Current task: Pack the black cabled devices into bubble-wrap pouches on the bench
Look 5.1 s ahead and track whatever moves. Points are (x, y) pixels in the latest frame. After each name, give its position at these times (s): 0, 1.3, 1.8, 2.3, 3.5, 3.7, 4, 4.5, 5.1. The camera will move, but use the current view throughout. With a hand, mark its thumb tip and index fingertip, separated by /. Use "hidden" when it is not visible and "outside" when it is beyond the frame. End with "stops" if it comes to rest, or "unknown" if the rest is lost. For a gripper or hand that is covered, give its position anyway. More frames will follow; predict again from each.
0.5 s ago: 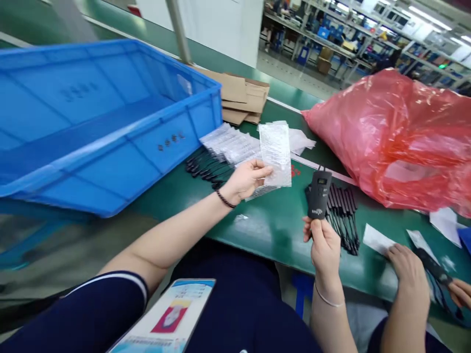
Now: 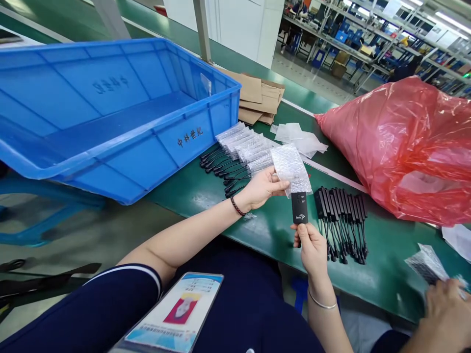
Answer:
black cabled device: (298, 197) (281, 172) (275, 192) stops
bubble-wrap pouch: (291, 170) (282, 172) (276, 192) stops
black cabled device: (319, 204) (319, 204) (319, 205) (310, 193) (302, 211) (301, 212) (299, 212) (297, 208) (291, 202)
left hand: (293, 185)/(288, 174) (272, 172)/(278, 169) (274, 202)/(271, 208) (315, 199)/(319, 187) (296, 226)/(307, 200) (296, 227)/(307, 202) (294, 226)/(301, 201) (292, 223)/(298, 198) (287, 219)/(291, 194)
right hand: (300, 226)/(293, 235) (284, 221)/(279, 223) (323, 223)/(326, 224) (307, 218)/(298, 222) (307, 212)/(306, 213) (307, 213)/(307, 215) (305, 212)/(306, 215) (302, 210)/(301, 212) (298, 205)/(300, 206)

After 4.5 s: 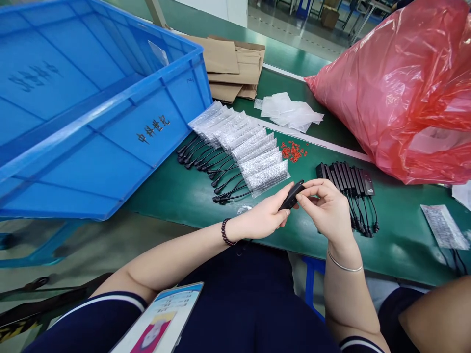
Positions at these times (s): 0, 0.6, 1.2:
black cabled device: (292, 195) (285, 189) (211, 161)
left hand: (290, 212)/(294, 182) (284, 208)/(286, 178) (223, 163)/(225, 147)
right hand: (299, 196)/(299, 198) (295, 190)/(297, 191) (250, 212)/(249, 219)

